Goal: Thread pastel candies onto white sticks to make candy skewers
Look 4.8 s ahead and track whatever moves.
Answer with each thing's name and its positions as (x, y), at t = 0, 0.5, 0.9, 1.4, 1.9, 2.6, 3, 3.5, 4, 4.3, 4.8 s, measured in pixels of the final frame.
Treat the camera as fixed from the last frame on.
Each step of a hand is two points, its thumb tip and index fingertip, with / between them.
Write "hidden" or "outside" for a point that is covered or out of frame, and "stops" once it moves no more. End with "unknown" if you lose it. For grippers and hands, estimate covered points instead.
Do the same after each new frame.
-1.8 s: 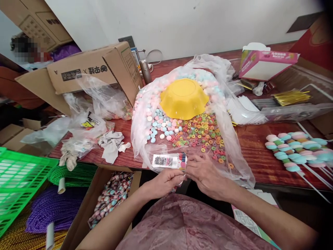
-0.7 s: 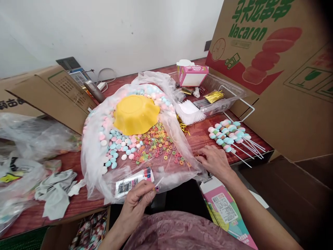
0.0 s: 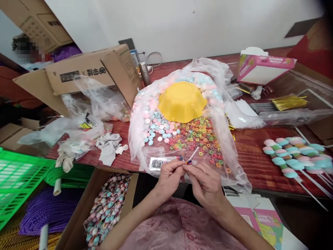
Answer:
wrapped pastel candy skewer: (183, 167) (175, 166) (178, 170) (180, 170) (177, 198) (179, 192) (179, 187) hidden hidden hidden hidden
clear printed candy wrapper: (164, 163) (164, 163) (164, 163) (164, 163) (164, 163) (164, 163) (164, 163) (164, 163) (169, 162) (172, 160) (172, 161)
gold twist tie: (186, 165) (177, 165) (183, 166) (182, 164) (186, 188) hidden hidden hidden hidden hidden hidden
left hand: (188, 165)/(191, 168) (179, 166)/(182, 171) (183, 168)/(185, 175) (185, 168)/(186, 178) (189, 197)/(187, 199) (186, 177)/(185, 181) (183, 176)/(185, 150) (126, 193)/(132, 184) (168, 168)/(171, 169) (167, 163)/(170, 163) (166, 161)/(167, 164)
right hand: (194, 172)/(184, 169) (182, 168)/(172, 164) (187, 170)/(191, 152) (189, 173)/(198, 166) (196, 193)/(188, 197) (193, 165)/(193, 171) (177, 167)/(182, 176) (164, 181)/(159, 187) (190, 171)/(185, 169) (187, 173)/(184, 172) (187, 170)/(180, 166)

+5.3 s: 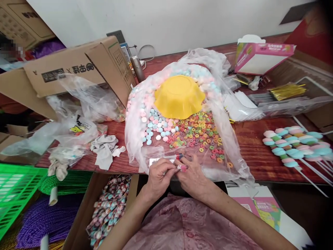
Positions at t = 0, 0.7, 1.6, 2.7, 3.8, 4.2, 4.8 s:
pastel candy skewer: hidden hidden hidden (234, 159) (221, 156) (215, 162) (213, 162)
clear printed candy wrapper: (169, 165) (173, 163) (181, 163) (173, 165) (176, 166) (178, 166) (171, 166)
left hand: (174, 167)/(175, 171) (177, 169)/(177, 170) (182, 169)/(182, 171) (177, 167)/(177, 168) (181, 170)/(179, 166) (179, 166)/(177, 167) (174, 166)/(175, 167)
right hand: (178, 172)/(174, 174) (189, 164)/(186, 162) (196, 176)/(198, 177) (272, 172)/(268, 169) (246, 169)/(243, 165) (237, 174)/(234, 171) (235, 175)/(233, 173)

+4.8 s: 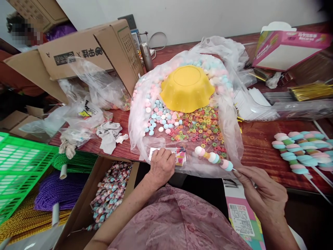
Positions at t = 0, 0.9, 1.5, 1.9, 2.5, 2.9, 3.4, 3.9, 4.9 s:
pastel candy skewer: (214, 158) (207, 161) (205, 164) (203, 170) (194, 163) (193, 166) (189, 165) (184, 162) (191, 170)
clear printed candy wrapper: (171, 157) (169, 157) (169, 158) (171, 160) (172, 159) (176, 166) (173, 161) (171, 157) (178, 170)
left hand: (174, 158)/(174, 159) (179, 161)/(180, 163) (182, 162)/(181, 162) (183, 164)/(182, 161) (187, 168)/(186, 157) (196, 188)/(193, 170) (177, 165)/(176, 163) (175, 157)/(176, 154) (189, 194)/(192, 175)
right hand: (235, 174)/(234, 171) (229, 175)/(227, 172) (230, 176)/(227, 176) (237, 179)/(226, 177) (225, 172)/(215, 170) (226, 171)/(214, 168) (220, 171)/(211, 173) (206, 171)/(202, 175) (222, 169)/(212, 167)

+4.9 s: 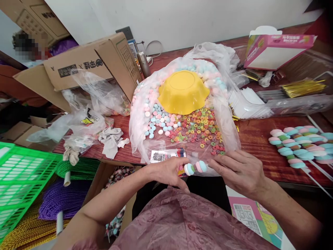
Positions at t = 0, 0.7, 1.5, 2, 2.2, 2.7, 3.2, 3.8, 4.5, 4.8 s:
pastel candy skewer: (190, 169) (186, 162) (180, 152) (182, 153) (177, 152) (178, 153) (171, 154) (170, 153) (164, 149) (162, 147)
clear printed candy wrapper: (178, 170) (173, 160) (158, 141) (163, 144) (159, 142) (160, 144) (163, 148) (165, 148) (164, 149) (162, 147)
left hand: (190, 192)/(192, 174) (179, 164)/(203, 149) (157, 128)/(160, 138) (168, 133)/(172, 144) (160, 129)/(166, 139) (160, 134)/(168, 144) (155, 131)/(165, 140) (156, 132)/(165, 140) (161, 138)/(170, 147) (170, 140)/(172, 153)
right hand: (219, 166)/(209, 164) (207, 168)/(202, 169) (200, 166)/(194, 163) (208, 162)/(200, 156) (199, 167)/(190, 162) (197, 162)/(192, 160) (189, 168)/(183, 166) (185, 166)/(180, 167) (180, 158)/(177, 158) (182, 161)/(179, 167)

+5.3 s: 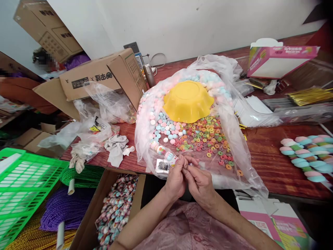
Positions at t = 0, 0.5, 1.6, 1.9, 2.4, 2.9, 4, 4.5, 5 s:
pastel candy skewer: (165, 153) (195, 179) (191, 180) (192, 174) (191, 156) (194, 157) (217, 145) (195, 147) (189, 148)
clear printed candy wrapper: (165, 153) (195, 179) (191, 180) (192, 174) (191, 156) (194, 157) (217, 145) (195, 147) (189, 148)
gold twist tie: hidden hidden hidden hidden hidden (250, 135) (221, 173) (199, 174) (193, 176)
left hand: (183, 156)/(188, 169) (208, 202)/(188, 205) (193, 184)/(191, 193) (186, 178)/(192, 179) (188, 169)/(185, 172) (190, 169)/(189, 172) (213, 163)/(211, 164) (192, 162)/(192, 164) (188, 163)/(188, 164)
right hand: (186, 171)/(182, 176) (199, 179)/(187, 180) (199, 175)/(192, 174) (194, 177)/(194, 175) (250, 135)/(245, 136) (259, 140)/(252, 140) (225, 172)/(218, 180) (202, 174)/(205, 181) (200, 178)/(195, 178)

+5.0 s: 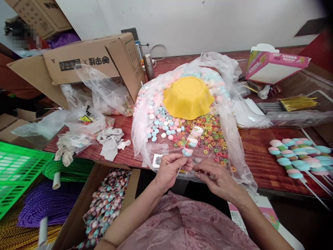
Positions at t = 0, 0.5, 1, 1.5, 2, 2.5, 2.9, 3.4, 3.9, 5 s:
pastel candy skewer: (191, 144) (190, 145) (199, 150) (197, 148) (206, 156) (219, 215) (210, 219) (190, 128) (190, 145) hidden
clear printed candy wrapper: (191, 144) (190, 145) (199, 150) (197, 148) (206, 156) (219, 215) (210, 219) (190, 128) (190, 145) hidden
gold twist tie: (191, 172) (197, 173) (191, 162) (188, 162) (190, 159) (197, 183) (192, 196) (192, 146) hidden hidden
left hand: (190, 159)/(188, 159) (190, 159)/(188, 160) (192, 164)/(192, 171) (190, 161)/(190, 167) (193, 164)/(194, 172) (202, 198)/(195, 198) (196, 205)/(190, 202) (204, 180)/(200, 179) (190, 154)/(188, 136) (175, 171)/(178, 169)
right hand: (198, 173)/(193, 173) (204, 173)/(200, 175) (195, 163)/(192, 163) (194, 163)/(196, 168) (191, 167)/(196, 173) unknown

